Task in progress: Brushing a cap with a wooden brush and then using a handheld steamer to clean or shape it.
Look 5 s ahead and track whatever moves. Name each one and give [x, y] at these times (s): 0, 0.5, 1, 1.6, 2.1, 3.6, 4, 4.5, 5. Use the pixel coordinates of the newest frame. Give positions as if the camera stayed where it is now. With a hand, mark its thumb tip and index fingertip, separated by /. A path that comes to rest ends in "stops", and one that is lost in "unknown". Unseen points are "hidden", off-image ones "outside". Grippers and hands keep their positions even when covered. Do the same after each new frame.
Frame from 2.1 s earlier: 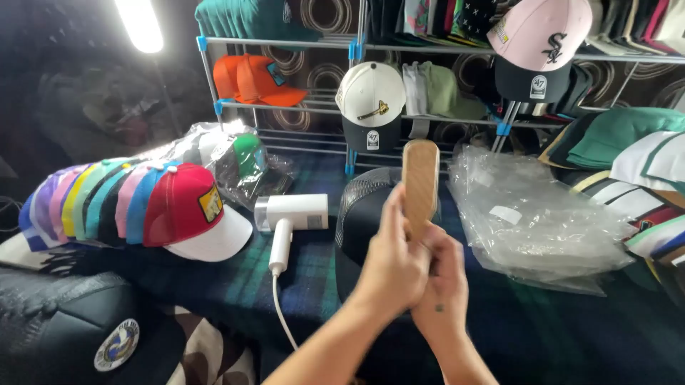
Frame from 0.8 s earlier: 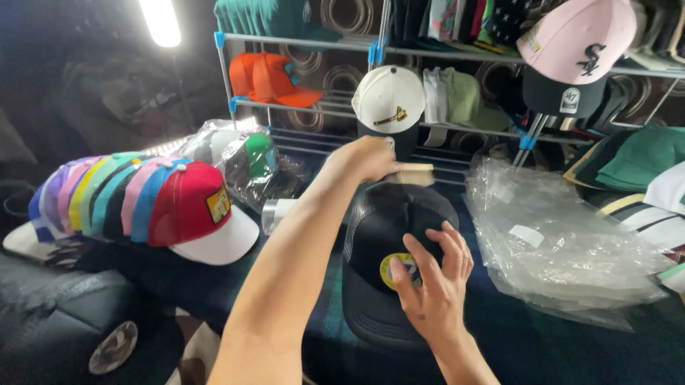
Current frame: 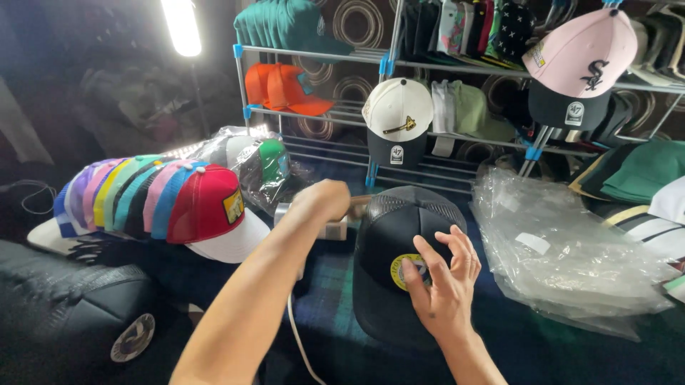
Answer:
wooden brush: [359, 203] [352, 227] [341, 258] [347, 234] [416, 181] [355, 262] [378, 239] [472, 246] [486, 205]
black mesh cap with round yellow patch: [405, 257] [405, 257] [405, 257] [405, 257] [405, 257] [405, 257] [405, 257] [405, 257] [407, 270]
left hand: [342, 215]/[340, 215] [344, 248]/[346, 224] [331, 282]/[333, 274] [330, 250]/[355, 216] [401, 175]/[401, 181] [367, 292]/[355, 288] [395, 301]/[365, 275] [381, 302]/[361, 282] [370, 309]/[372, 303]
right hand: [408, 263]/[414, 243] [408, 263]/[415, 244] [407, 264]/[415, 244] [409, 266]/[415, 245] [410, 262]/[417, 243] [373, 342]/[384, 297] [416, 275]/[395, 245] [479, 254]/[477, 263] [510, 231]/[515, 213]

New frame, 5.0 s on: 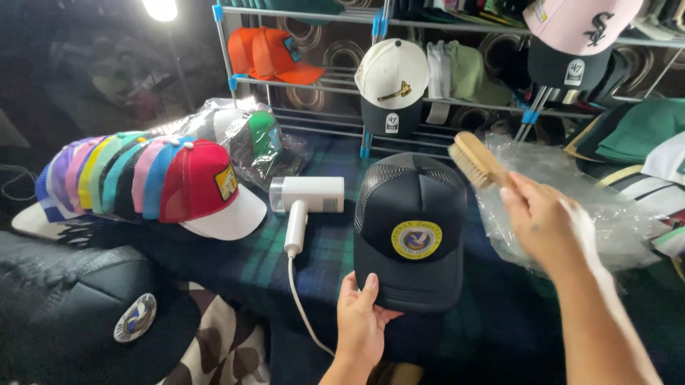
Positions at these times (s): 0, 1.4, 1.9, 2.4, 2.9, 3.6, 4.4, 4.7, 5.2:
wooden brush: [484, 167] [473, 298] [349, 255] [481, 257] [489, 187] [489, 263] [484, 188] [474, 232] [519, 280]
left hand: [371, 274]/[372, 268] [369, 282]/[384, 284] [381, 288]/[372, 299] [380, 288]/[377, 300] [376, 287]/[380, 291] [378, 289]/[380, 293] [445, 220]/[426, 189] [445, 220]/[429, 189] [385, 220]/[360, 193]
right hand: [508, 191]/[513, 174] [498, 332]/[501, 334] [364, 277]/[376, 271] [505, 294]/[512, 281] [501, 212]/[508, 220] [502, 301]/[503, 299] [500, 213]/[484, 235] [471, 219]/[472, 247] [536, 316]/[533, 290]

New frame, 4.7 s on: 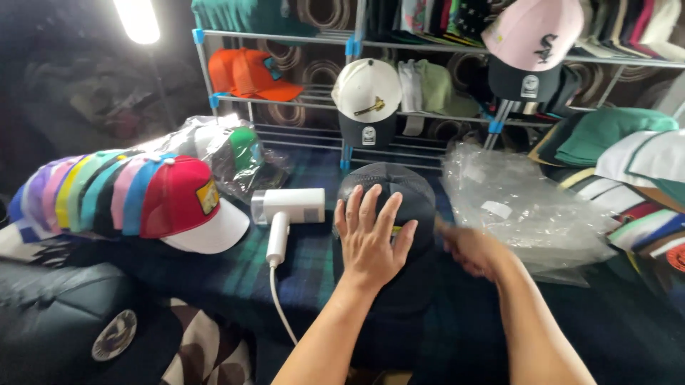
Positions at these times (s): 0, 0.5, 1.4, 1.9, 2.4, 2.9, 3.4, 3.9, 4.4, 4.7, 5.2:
wooden brush: [446, 234] [491, 278] hidden hidden [483, 272] [523, 263] [350, 292] [376, 244] [357, 261] [356, 268] [399, 217]
black mesh cap with round yellow patch: [390, 235] [389, 233] [394, 179] [397, 151] [379, 223] [397, 249] [407, 259] [401, 255] [401, 250] [400, 250] [391, 260]
left hand: [415, 222]/[398, 194] [360, 226]/[337, 202] [356, 159]/[356, 159] [368, 142]/[352, 130] [339, 250]/[339, 241] [351, 262]/[350, 248] [355, 277]/[348, 262] [356, 282]/[349, 272] [358, 284]/[348, 272] [360, 285]/[352, 277] [356, 284]/[347, 270]
right hand: [443, 222]/[445, 249] [508, 311]/[505, 287] [422, 156]/[427, 163] [443, 148]/[451, 143] [499, 268]/[512, 257] [538, 293]/[535, 284] [378, 307]/[375, 319] [400, 265]/[400, 274] [380, 282]/[386, 287] [383, 287]/[385, 294] [417, 247]/[413, 249]

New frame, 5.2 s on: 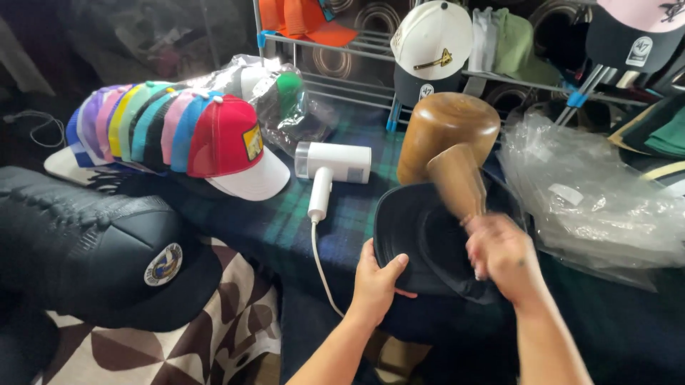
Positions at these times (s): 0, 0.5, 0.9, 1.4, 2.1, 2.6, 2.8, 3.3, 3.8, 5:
wooden brush: [461, 192] [454, 193] [401, 234] [449, 186] [390, 228] [409, 235] [467, 192] [476, 186] [413, 235] [431, 194]
black mesh cap with round yellow patch: [444, 237] [443, 236] [451, 230] [443, 236] [455, 228] [455, 230] [444, 239] [443, 239] [452, 233] [445, 238]
left hand: [404, 256]/[393, 239] [405, 258]/[381, 232] [403, 266]/[371, 234] [403, 266]/[378, 233] [404, 264]/[383, 234] [403, 263]/[382, 233] [403, 265]/[386, 236] [402, 263]/[385, 233] [400, 264]/[381, 230] [401, 264]/[380, 237]
right hand: [477, 228]/[471, 229] [464, 223]/[460, 230] [428, 261]/[429, 268] [458, 216]/[453, 222] [414, 253]/[413, 252] [433, 262]/[435, 266] [475, 221]/[468, 229] [482, 217]/[477, 220] [440, 256]/[438, 256] [460, 238]/[445, 230]

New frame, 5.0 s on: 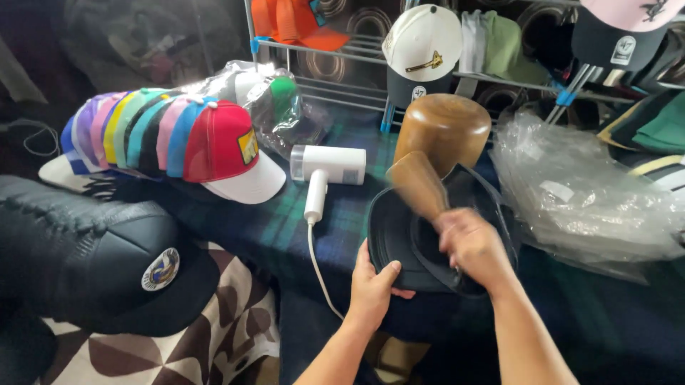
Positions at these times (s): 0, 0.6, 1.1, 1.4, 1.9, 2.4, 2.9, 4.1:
wooden brush: [424, 192] [455, 181] [458, 219] [468, 289] [523, 268] [480, 282] [435, 322] [484, 292]
black mesh cap with round yellow patch: [439, 235] [434, 239] [434, 245] [398, 224] [423, 232] stops
left hand: [397, 263]/[375, 236] [397, 267]/[375, 248] [407, 232]/[396, 228] [401, 262]/[386, 250] [405, 268]/[400, 257] [402, 267]/[387, 255] [395, 266]/[398, 262] [393, 264]/[397, 257]
right hand: [454, 234]/[439, 227] [469, 217]/[461, 216] [479, 255]/[470, 259] [479, 333]/[476, 331] [519, 297]/[504, 297] [494, 316]/[489, 322] [459, 355]/[451, 355] [512, 338]/[500, 345]

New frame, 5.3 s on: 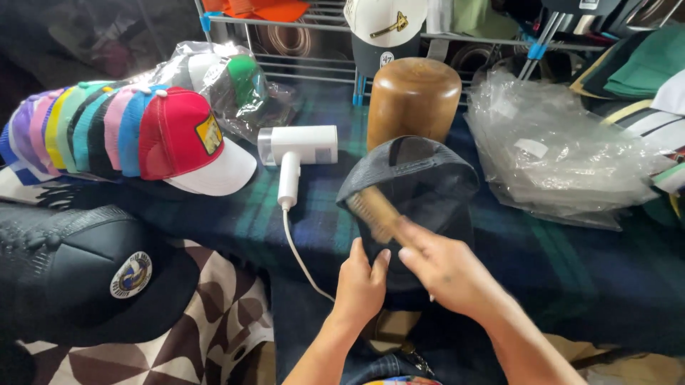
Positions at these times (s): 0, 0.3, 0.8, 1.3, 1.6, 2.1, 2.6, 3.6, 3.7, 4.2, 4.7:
wooden brush: [383, 219] [399, 211] [442, 212] [419, 205] [424, 214] [413, 235] [434, 211] [395, 219] [422, 196] [458, 204] [438, 231]
black mesh cap with round yellow patch: [410, 203] [411, 206] [415, 218] [419, 210] [411, 211] [405, 207] [412, 218] [411, 206] [410, 214] [428, 218] [413, 220]
left hand: [386, 251]/[375, 256] [382, 252]/[370, 261] [380, 254]/[367, 246] [386, 253]/[374, 245] [384, 256]/[369, 246] [381, 251]/[370, 245] [379, 253]/[366, 245] [388, 251]/[372, 241] [384, 253]/[372, 241] [379, 252]/[368, 245] [380, 256]/[369, 253]
right hand: [406, 251]/[399, 220] [427, 238]/[421, 224] [464, 227]/[463, 235] [445, 236]/[439, 220] [446, 243]/[438, 221] [446, 264]/[435, 242] [454, 229]/[443, 219] [416, 246]/[411, 236] [441, 221]/[435, 213] [477, 219]/[470, 211] [473, 253]/[467, 251]

